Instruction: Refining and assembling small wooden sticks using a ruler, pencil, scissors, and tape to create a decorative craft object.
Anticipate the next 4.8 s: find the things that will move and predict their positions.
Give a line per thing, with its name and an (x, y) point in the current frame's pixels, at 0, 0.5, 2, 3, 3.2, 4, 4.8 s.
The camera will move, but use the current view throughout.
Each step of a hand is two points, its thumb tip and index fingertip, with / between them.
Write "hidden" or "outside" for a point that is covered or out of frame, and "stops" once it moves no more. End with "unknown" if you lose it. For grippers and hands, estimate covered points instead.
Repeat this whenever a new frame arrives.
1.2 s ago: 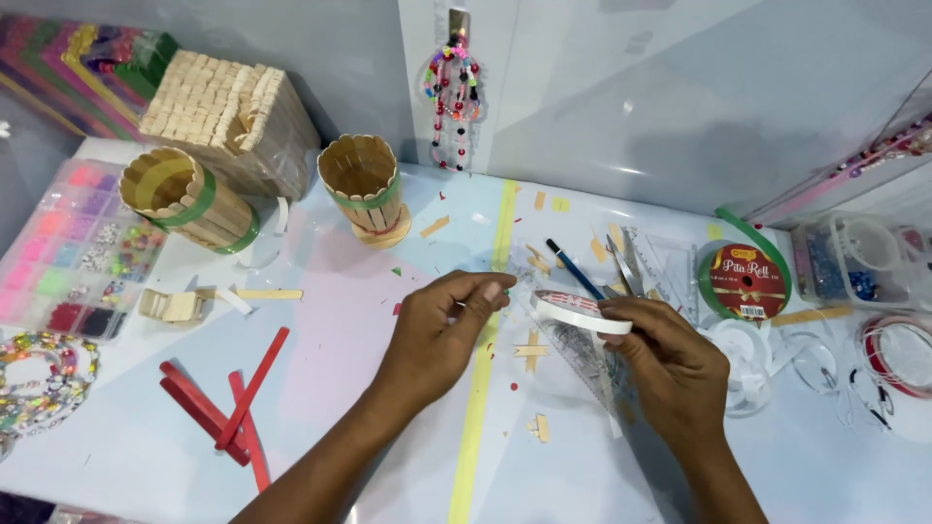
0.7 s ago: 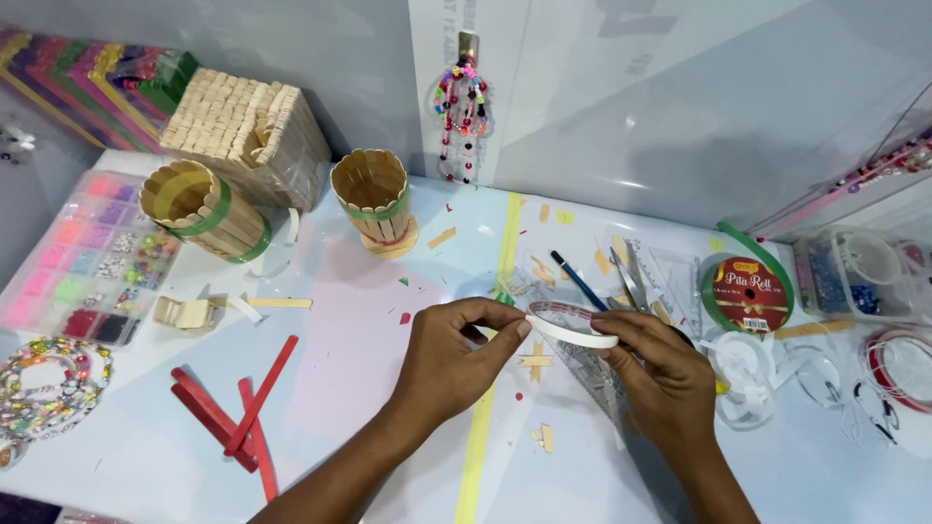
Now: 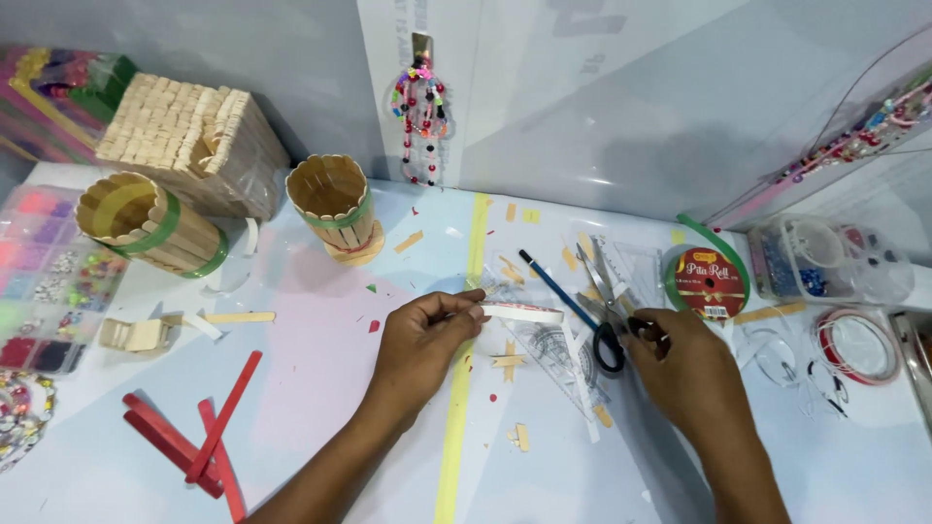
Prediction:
white double-sided tape roll: (520, 311) (515, 306) (516, 294) (530, 304) (531, 304) (514, 293) (459, 286)
black-handled scissors: (610, 306) (595, 309) (534, 412) (507, 359) (507, 359) (507, 363) (595, 301)
left hand: (479, 315)/(485, 317) (468, 307)/(475, 320) (466, 297)/(474, 304) (481, 313)/(490, 311) (482, 311)/(489, 311) (474, 311)/(479, 321) (446, 315)/(449, 321)
right hand: (627, 340)/(633, 317) (599, 337)/(624, 312) (549, 445)/(531, 415) (513, 391)/(501, 362) (513, 391)/(500, 362) (511, 399)/(505, 356) (607, 342)/(628, 317)

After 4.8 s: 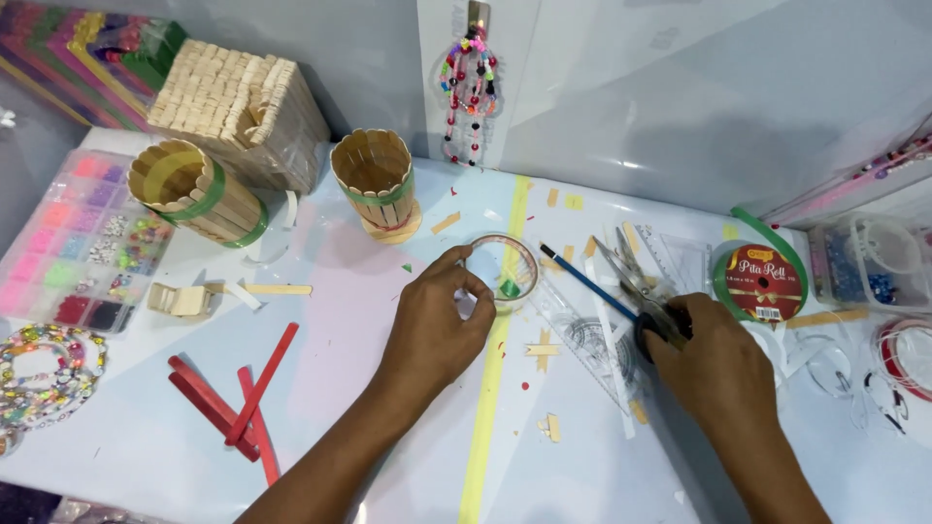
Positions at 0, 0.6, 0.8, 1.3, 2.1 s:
small white tape piece: hidden (518, 286) (518, 285) (538, 322) (550, 345)
short wooden stick piece: (542, 349) (544, 349) (545, 349) (547, 349) (564, 345)
left hand: (484, 300)/(486, 307) (507, 288)/(512, 292) (505, 287)/(514, 291) (531, 320)/(531, 328) (546, 338)/(541, 353)
right hand: (648, 338)/(672, 314) (527, 388)/(519, 388) (533, 385)/(523, 385) (564, 349)/(567, 338) (582, 353)/(577, 347)

